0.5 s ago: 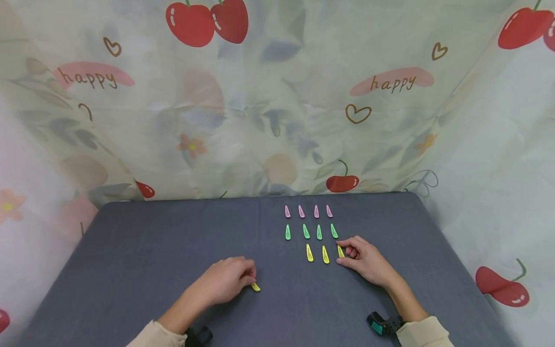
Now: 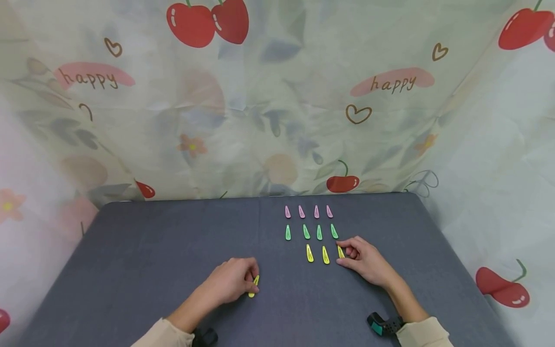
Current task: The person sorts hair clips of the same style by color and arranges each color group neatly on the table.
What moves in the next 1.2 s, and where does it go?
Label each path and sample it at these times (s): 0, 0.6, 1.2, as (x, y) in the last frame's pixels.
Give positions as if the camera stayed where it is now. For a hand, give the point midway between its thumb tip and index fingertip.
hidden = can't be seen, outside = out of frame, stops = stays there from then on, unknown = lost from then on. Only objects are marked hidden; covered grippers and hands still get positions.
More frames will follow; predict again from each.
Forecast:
yellow hair clip: (254, 287) (269, 262) (292, 256)
left hand: (258, 281) (271, 260) (293, 248)

